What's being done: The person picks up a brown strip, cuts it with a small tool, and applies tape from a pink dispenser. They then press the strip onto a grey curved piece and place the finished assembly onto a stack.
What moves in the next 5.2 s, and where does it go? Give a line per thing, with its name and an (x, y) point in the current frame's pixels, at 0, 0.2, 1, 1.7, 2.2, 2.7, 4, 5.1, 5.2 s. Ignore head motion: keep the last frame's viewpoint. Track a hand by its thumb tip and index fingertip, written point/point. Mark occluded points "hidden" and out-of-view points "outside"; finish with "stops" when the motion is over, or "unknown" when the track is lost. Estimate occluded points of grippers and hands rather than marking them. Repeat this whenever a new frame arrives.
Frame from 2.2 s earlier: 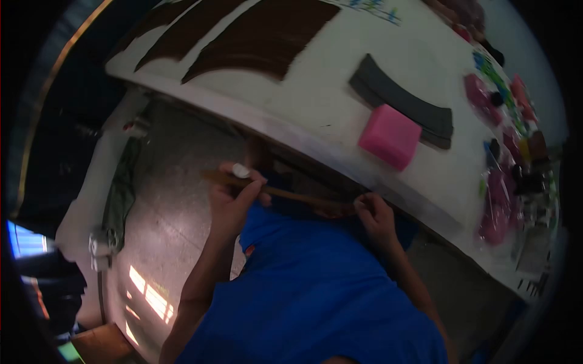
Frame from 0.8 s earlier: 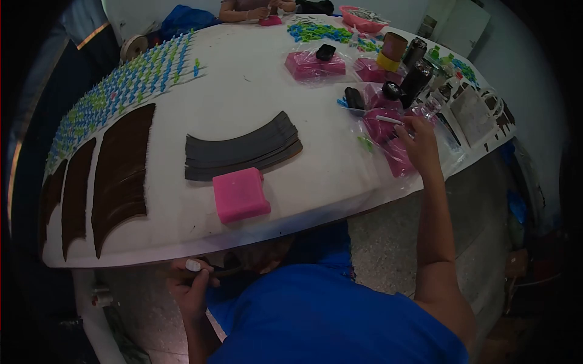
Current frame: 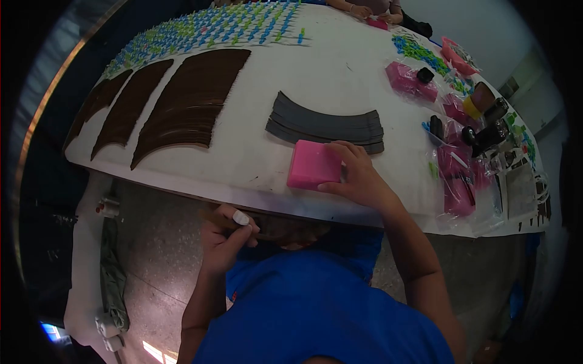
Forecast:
brown leather strip: (269, 238) (269, 238) (271, 235) (286, 231) (310, 233) (312, 240) (291, 177) (266, 112) (266, 107)
pink dispenser lid: (316, 164) (317, 162) (474, 171) (466, 168) stops
left hand: (246, 227)/(239, 222) (248, 228)/(242, 222) (246, 222)/(242, 215) (247, 213)/(245, 202) (253, 208)/(249, 197) (284, 219)/(278, 211) (240, 153)/(233, 139) (321, 150)/(320, 144) (314, 145)/(316, 142)
right hand: (321, 189)/(329, 147) (322, 184)/(331, 145) (467, 178)/(485, 177) (403, 189)/(413, 166) (376, 231)/(371, 220) (425, 215)/(446, 200) (364, 200)/(365, 193) (347, 157)/(345, 151) (341, 166)/(339, 148)

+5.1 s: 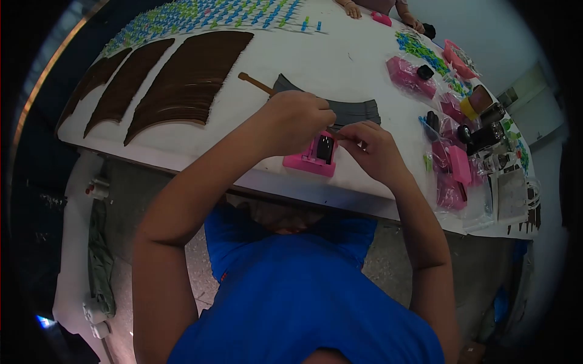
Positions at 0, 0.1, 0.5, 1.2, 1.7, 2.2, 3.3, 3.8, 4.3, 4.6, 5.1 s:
brown leather strip: (268, 89) (268, 84) (263, 89) (258, 95) (262, 79) (275, 74) (255, 117) (256, 121) (341, 149) (353, 153) (370, 152)
left hand: (320, 129)/(320, 123) (314, 124)/(316, 121) (303, 126)/(310, 122) (297, 130)/(304, 125) (300, 118)/(304, 116) (299, 122)/(304, 124) (302, 139)/(308, 138) (304, 142)/(311, 139) (302, 141)/(310, 140) (306, 142)/(315, 140) (311, 142)/(320, 141)
right hand: (345, 139)/(344, 134) (338, 148)/(337, 130) (324, 177)/(339, 123) (322, 165)/(337, 116) (329, 137)/(330, 132) (321, 140)/(320, 131) (336, 147)/(329, 141) (343, 150)/(336, 145) (403, 170)/(399, 165) (416, 178)/(412, 171) (428, 173)/(426, 167)

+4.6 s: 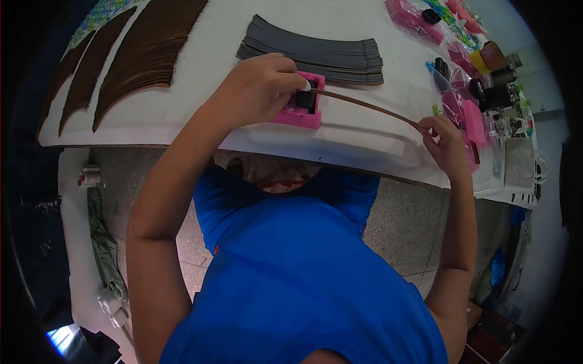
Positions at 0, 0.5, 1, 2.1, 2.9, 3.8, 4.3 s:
brown leather strip: (351, 100) (375, 100) (422, 60) (186, 115) (306, 26) (300, 8) outside
left hand: (289, 90)/(301, 86) (296, 89)/(308, 87) (326, 90)/(332, 75) (142, 165)/(144, 148) (182, 116)/(184, 100) (199, 38)/(195, 28) outside
right hand: (426, 133)/(423, 125) (442, 129)/(440, 121) (496, 71)/(494, 57) (403, 150)/(391, 133) (401, 85)/(404, 71) (413, 56)/(413, 47) (362, 0)/(363, 1)

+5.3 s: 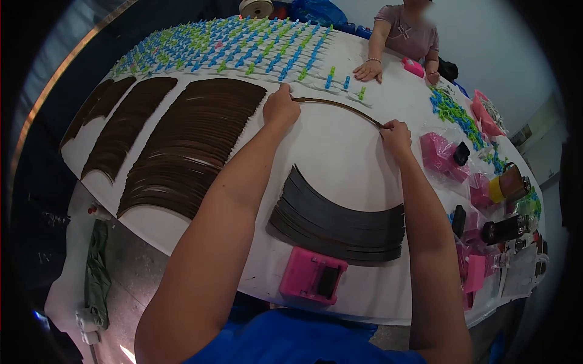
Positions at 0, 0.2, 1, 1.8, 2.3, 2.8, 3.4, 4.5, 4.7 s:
brown leather strip: hidden hidden hidden hidden hidden hidden hidden (337, 274) (267, 245)
left hand: (289, 104)/(289, 95) (290, 104)/(290, 93) (289, 103)/(290, 92) (290, 103)/(290, 92) (291, 109)/(285, 93) (286, 174)/(280, 172) (268, 256)/(261, 249) (290, 270)/(286, 264) (354, 285)/(355, 281)
right hand: (382, 130)/(384, 127) (382, 128)/(384, 126) (383, 128)/(385, 127) (382, 128)/(384, 126) (382, 141)/(394, 129) (394, 217)/(398, 224) (374, 269)/(379, 266) (381, 262)/(387, 263) (378, 277)/(386, 279)

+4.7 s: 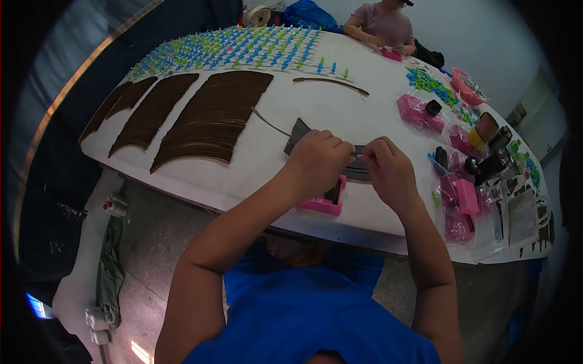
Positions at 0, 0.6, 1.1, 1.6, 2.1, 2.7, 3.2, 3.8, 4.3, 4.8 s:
brown leather strip: (284, 133) (291, 119) (299, 116) (277, 134) (273, 165) (274, 168) (360, 193) (389, 187) (408, 160) (358, 166)
left hand: (347, 158)/(346, 154) (323, 162)/(326, 161) (319, 168)/(321, 170) (306, 170)/(311, 171) (314, 184)/(323, 180) (318, 186)/(326, 184) (321, 187)/(328, 184) (333, 184)/(340, 183) (350, 193)/(353, 183) (298, 168)/(301, 160)
right hand: (365, 159)/(370, 156) (344, 178)/(347, 172) (334, 185)/(333, 177) (337, 185)/(336, 179) (354, 190)/(347, 186) (367, 195)/(362, 191) (422, 214)/(419, 209) (449, 195)/(447, 186) (471, 146)/(468, 138) (435, 195)/(430, 195)

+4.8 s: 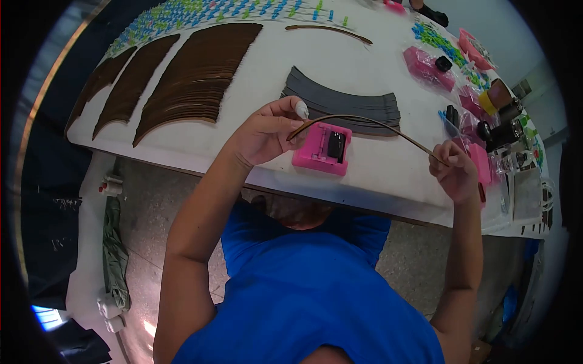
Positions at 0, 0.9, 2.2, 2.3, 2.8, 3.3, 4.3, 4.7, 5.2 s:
brown leather strip: (368, 119) (351, 40) (329, 30) stops
left hand: (296, 122)/(299, 112) (283, 41)/(282, 34) (287, 34)/(286, 29) (288, 34)/(285, 29) (288, 31)/(275, 25) (288, 30)/(274, 25) (288, 41)/(274, 30) (291, 68)/(283, 61) (280, 108)/(272, 104)
right hand: (453, 160)/(448, 159) (407, 61)/(408, 60) (367, 47)/(369, 46) (367, 47)/(369, 46) (367, 46)/(378, 44) (367, 46)/(380, 44) (369, 49)/(382, 44) (389, 65)/(390, 70) (384, 140)/(387, 138)

